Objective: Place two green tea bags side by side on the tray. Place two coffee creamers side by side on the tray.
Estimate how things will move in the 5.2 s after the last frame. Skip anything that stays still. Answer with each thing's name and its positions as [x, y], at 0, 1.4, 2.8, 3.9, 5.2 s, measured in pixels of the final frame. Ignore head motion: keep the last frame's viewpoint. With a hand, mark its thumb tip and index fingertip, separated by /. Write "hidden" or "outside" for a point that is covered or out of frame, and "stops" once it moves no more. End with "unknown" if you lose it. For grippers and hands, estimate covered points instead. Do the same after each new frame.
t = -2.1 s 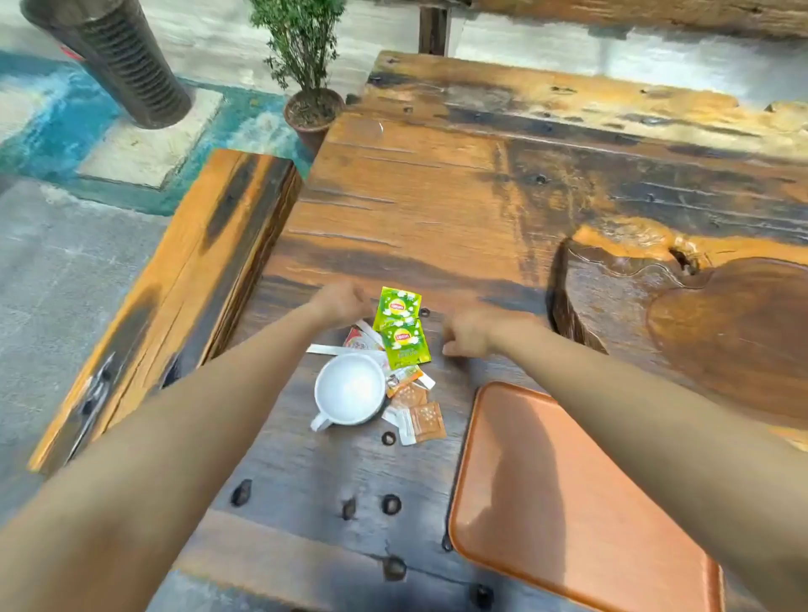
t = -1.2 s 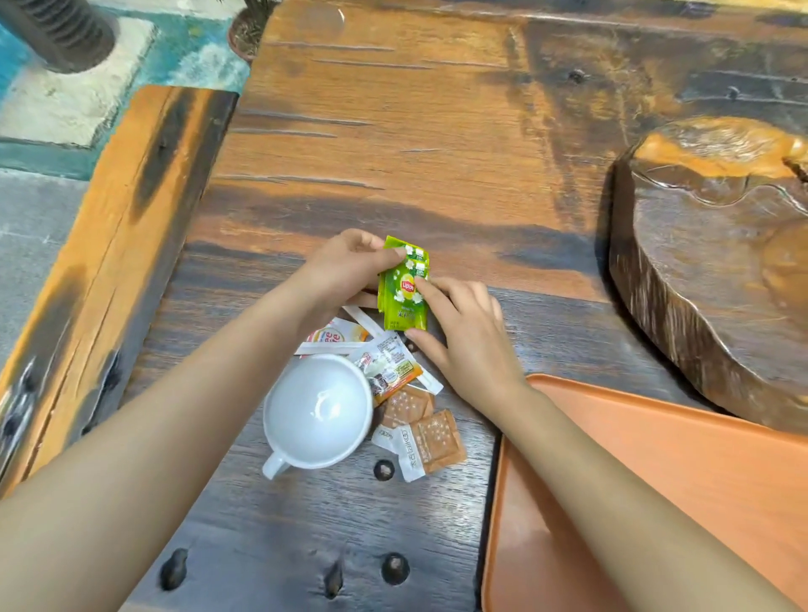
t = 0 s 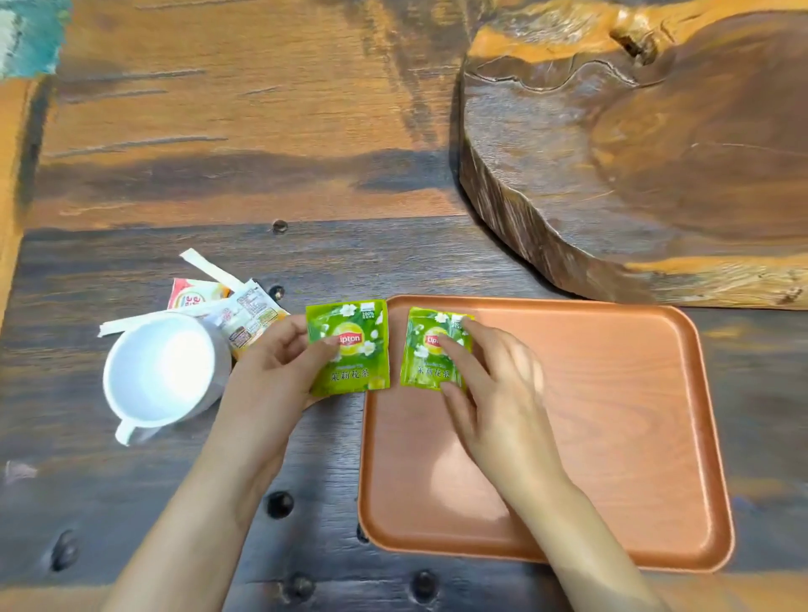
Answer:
green Lipton tea bag: [348, 346] [437, 339] stops
green Lipton tea bag: [434, 348] [494, 344] [495, 345] [500, 340] [500, 340]
Coffee-mate creamer packet: [196, 297] [196, 297] [196, 297] [196, 297] [175, 273]
Coffee-mate creamer packet: [250, 318] [250, 318] [250, 318] [250, 318] [260, 285]
left hand: [338, 337]/[349, 321] [443, 363]/[442, 346] [439, 364]/[436, 345] [264, 279]/[277, 254] [155, 262]/[167, 249]
right hand: [447, 383]/[444, 340] [501, 366]/[488, 331] [482, 364]/[488, 328] [391, 325]/[388, 299] [279, 284]/[255, 275]

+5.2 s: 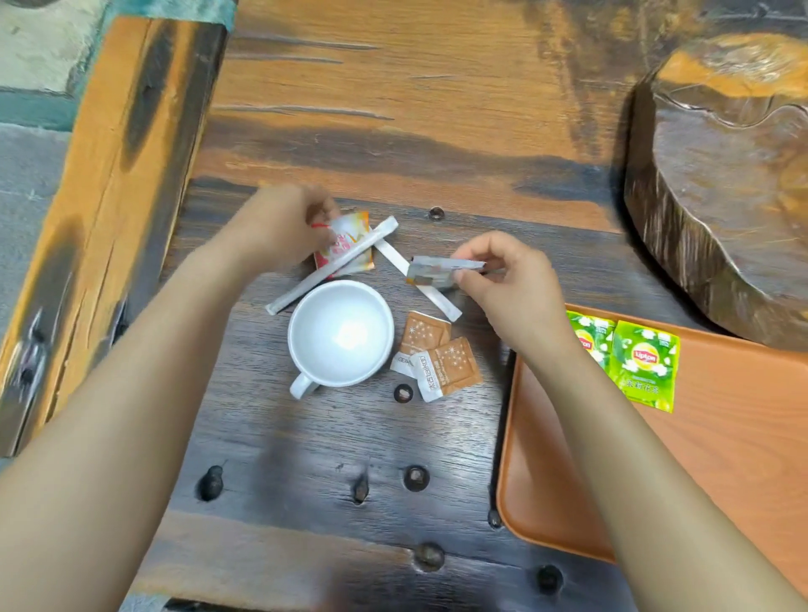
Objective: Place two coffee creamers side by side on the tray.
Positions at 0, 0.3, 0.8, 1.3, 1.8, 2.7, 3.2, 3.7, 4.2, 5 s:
Coffee-mate creamer packet: [343, 242] [327, 182] [414, 296] [484, 376] [506, 389] [573, 433] [573, 432] [568, 431] [569, 430] [575, 430]
Coffee-mate creamer packet: [442, 270] [484, 276] [625, 391] [591, 441] [571, 432] [656, 471] [645, 467] [634, 455] [633, 447] [636, 447]
left hand: [330, 229]/[339, 218] [311, 157]/[327, 147] [414, 273]/[428, 261] [492, 350]/[503, 335] [517, 366]/[524, 366] [581, 459]/[586, 434] [584, 459]/[578, 437] [571, 459]/[575, 435] [574, 456]/[574, 433] [573, 454]/[579, 429]
right hand: [455, 272]/[451, 261] [502, 285]/[506, 282] [616, 390]/[662, 377] [602, 437]/[603, 401] [566, 455]/[564, 425] [665, 504]/[678, 473] [641, 510]/[635, 460] [626, 489]/[631, 449] [614, 470]/[631, 435] [615, 472]/[629, 436]

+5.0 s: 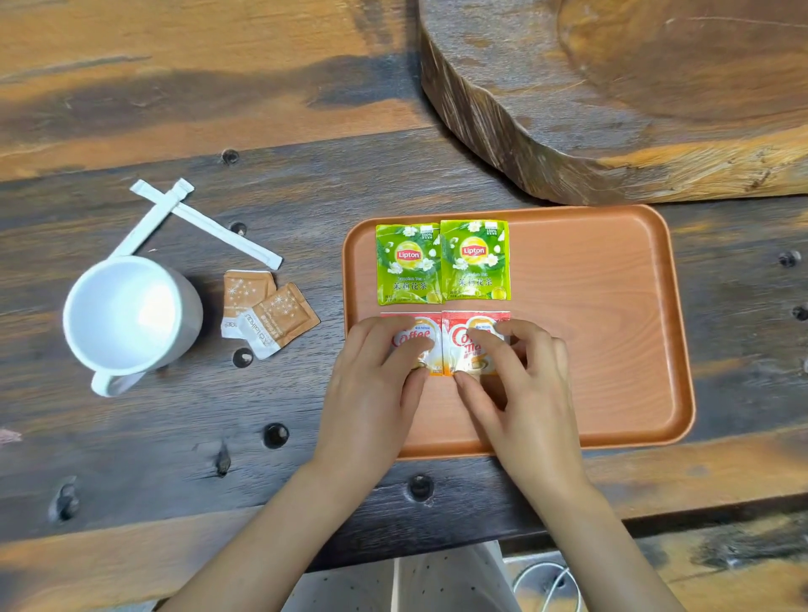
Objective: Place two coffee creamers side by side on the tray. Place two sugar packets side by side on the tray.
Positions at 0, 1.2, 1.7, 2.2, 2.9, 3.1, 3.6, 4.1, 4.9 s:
brown sugar packet: [278, 319] [278, 319] [271, 321] [385, 365] [416, 422] [417, 420] [422, 432] [430, 424] [423, 424]
brown sugar packet: [246, 298] [246, 298] [243, 310] [270, 285] [335, 324] [359, 334] [454, 380] [519, 399] [481, 421]
left hand: [419, 366]/[424, 341] [247, 270]/[246, 250] [251, 271]/[245, 272] [253, 251]/[269, 248] [328, 307]/[330, 290] [353, 319]/[352, 302] [454, 369]/[454, 338] [432, 385]/[441, 374] [423, 426]/[421, 407]
right hand: [461, 372]/[471, 334] [300, 316]/[309, 293] [286, 300]/[274, 280] [399, 350]/[390, 348] [424, 443]/[413, 424] [422, 441]/[406, 429] [461, 372]/[471, 361] [531, 387]/[555, 364] [500, 418]/[498, 410]

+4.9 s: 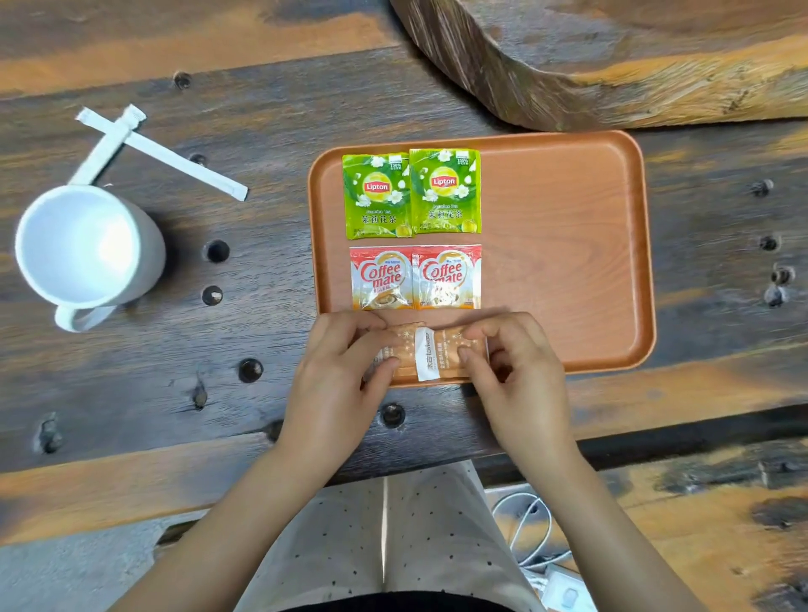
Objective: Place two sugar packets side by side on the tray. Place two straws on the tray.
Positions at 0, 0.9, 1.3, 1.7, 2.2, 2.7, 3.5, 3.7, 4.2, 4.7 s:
paper-wrapped straw: [163, 154] [163, 154] [163, 154] [168, 152] [171, 150] [193, 87] [516, 262] [514, 270] [527, 277] [527, 277]
paper-wrapped straw: [95, 164] [95, 164] [95, 164] [90, 177] [97, 168] outside [385, 178] [384, 207] [515, 251] [594, 268]
left hand: [392, 356]/[391, 340] [397, 368]/[394, 339] [262, 251]/[273, 235] [53, 145]/[60, 133] [83, 171]/[74, 166] outside [401, 165]/[404, 157] [400, 195]/[404, 183] [528, 240]/[524, 234] [586, 248]/[568, 243]
right hand: [466, 347]/[464, 338] [431, 360]/[429, 330] [372, 291]/[369, 267] [199, 178]/[217, 149] [235, 169]/[233, 153] [268, 137]/[246, 132] [542, 310]/[531, 314] [543, 317]/[532, 314] [532, 284]/[533, 300] [597, 305]/[599, 287]

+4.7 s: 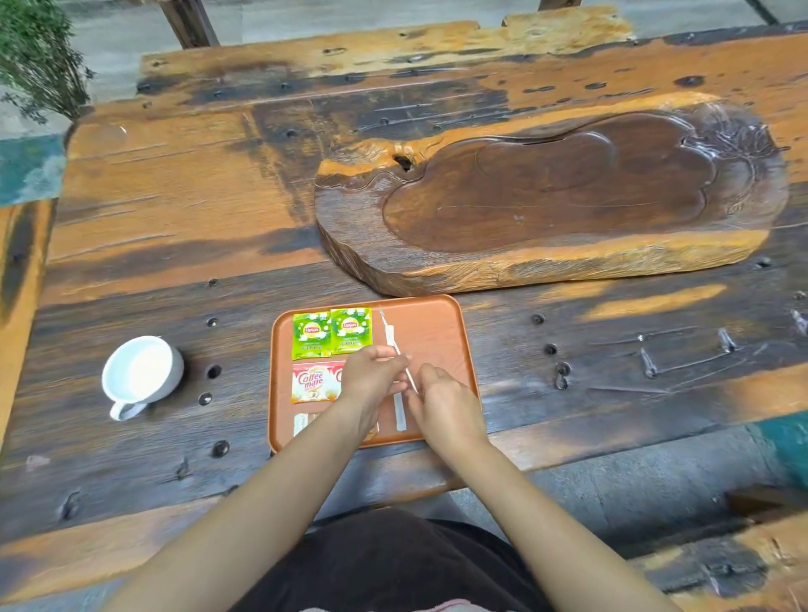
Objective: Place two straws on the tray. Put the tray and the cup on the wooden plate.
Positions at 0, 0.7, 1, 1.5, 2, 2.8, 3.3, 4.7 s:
paper-wrapped straw: [403, 363] [428, 370] [435, 373] [584, 186] stops
left hand: [409, 355]/[399, 353] [282, 376]/[282, 368] [277, 392]/[269, 383] [270, 400]/[276, 392] [260, 383]/[266, 374] [388, 253]/[389, 241] [445, 213]/[447, 202] [405, 282]/[403, 272]
right hand: [407, 383]/[414, 375] [438, 379]/[433, 384] [445, 381]/[446, 379] [479, 375]/[474, 369] [477, 381]/[477, 376] [587, 238]/[588, 233] [617, 194]/[614, 194] [550, 290]/[572, 282]

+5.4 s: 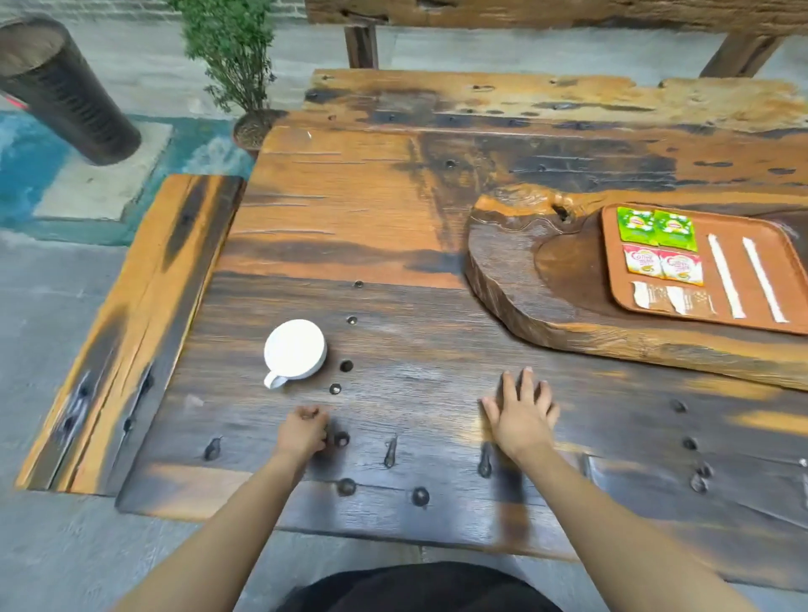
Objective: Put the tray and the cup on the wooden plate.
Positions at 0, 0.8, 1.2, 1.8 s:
white cup: [295, 350] [333, 339] [471, 274] [576, 260]
left hand: [327, 415]/[326, 415] [321, 367]/[324, 376] [445, 289]/[450, 295] [554, 256]/[556, 263]
right hand: [484, 396]/[507, 373] [488, 404]/[508, 375] [550, 395]/[573, 368] [567, 400]/[585, 377]

